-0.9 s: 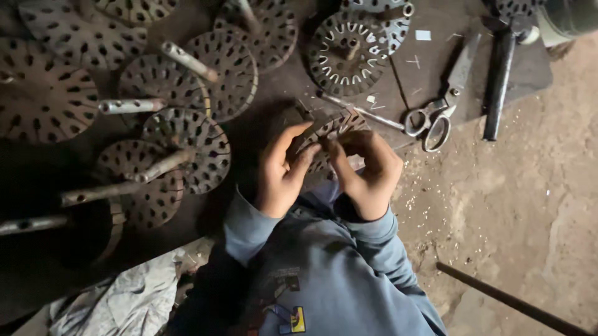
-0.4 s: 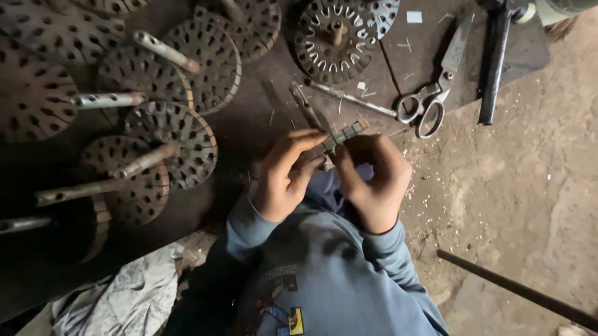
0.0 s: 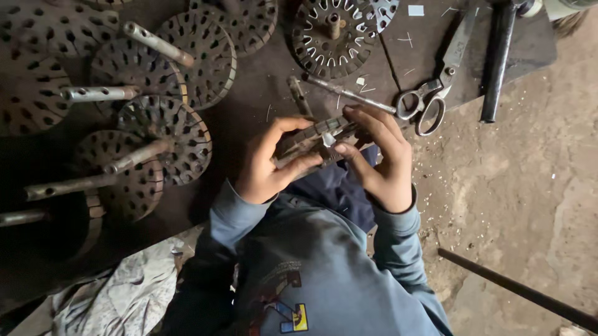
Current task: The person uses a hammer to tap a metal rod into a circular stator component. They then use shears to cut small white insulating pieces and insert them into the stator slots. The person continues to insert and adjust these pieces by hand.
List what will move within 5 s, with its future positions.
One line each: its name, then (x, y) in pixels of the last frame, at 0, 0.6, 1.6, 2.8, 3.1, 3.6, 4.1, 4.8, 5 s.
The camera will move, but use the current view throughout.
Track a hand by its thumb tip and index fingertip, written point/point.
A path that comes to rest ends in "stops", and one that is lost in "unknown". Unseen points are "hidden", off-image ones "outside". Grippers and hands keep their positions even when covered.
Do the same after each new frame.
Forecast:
rusty slotted stator disc with shaft: (318, 139) (317, 135) (334, 169) (333, 129) (335, 123) stops
thin metal rod: (349, 93) (349, 93) (337, 92) hidden hidden (271, 140) stops
large metal shears: (445, 79) (445, 79) (445, 79) (445, 79) (445, 79) (460, 118) (418, 161) (374, 162) (371, 160)
white rectangular insulating piece: (416, 10) (416, 10) (416, 10) (416, 10) (416, 10) (416, 10) (427, 106) (407, 121) (405, 123)
small folded white insulating piece: (328, 139) hidden hidden (347, 107) stops
left hand: (319, 159)/(309, 127) (319, 142)/(305, 125) (329, 189)/(337, 163) (306, 136)/(298, 119) (314, 147)/(296, 123) (501, 71)/(516, 59) (429, 137)/(430, 111) (406, 125)/(411, 119) (405, 125)/(410, 117)
right hand: (333, 147)/(349, 113) (333, 140)/(350, 119) (375, 115)/(381, 105) (301, 188)/(312, 188) (303, 179)/(321, 177) (418, 129)/(438, 121) (400, 190)/(399, 185) (360, 181)/(373, 175) (359, 179)/(369, 174)

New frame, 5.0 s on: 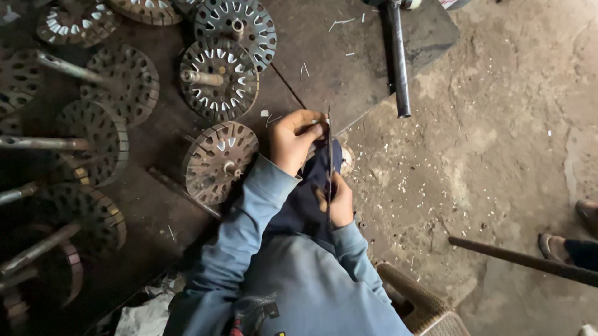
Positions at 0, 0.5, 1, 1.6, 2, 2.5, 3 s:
rusty slotted stator disc with shaft: (221, 163) (221, 163) (221, 163) (221, 163) (221, 163) (221, 163) (217, 141)
large metal shears: (329, 161) (331, 157) (366, 104) (337, 80) stops
white rectangular insulating piece: (323, 122) (322, 122) (318, 160) (263, 182) (240, 188) (207, 173) hidden
left hand: (321, 125)/(323, 116) (328, 126)/(328, 119) (316, 165)/(315, 160) (262, 192)/(263, 183) (251, 197)/(245, 201) (213, 186)/(207, 183) (201, 157)/(189, 135)
right hand: (314, 186)/(323, 177) (320, 188)/(323, 179) (341, 151)/(334, 154) (291, 190)/(288, 182) (269, 190)/(267, 183) (235, 184)/(231, 174) (224, 150)/(217, 133)

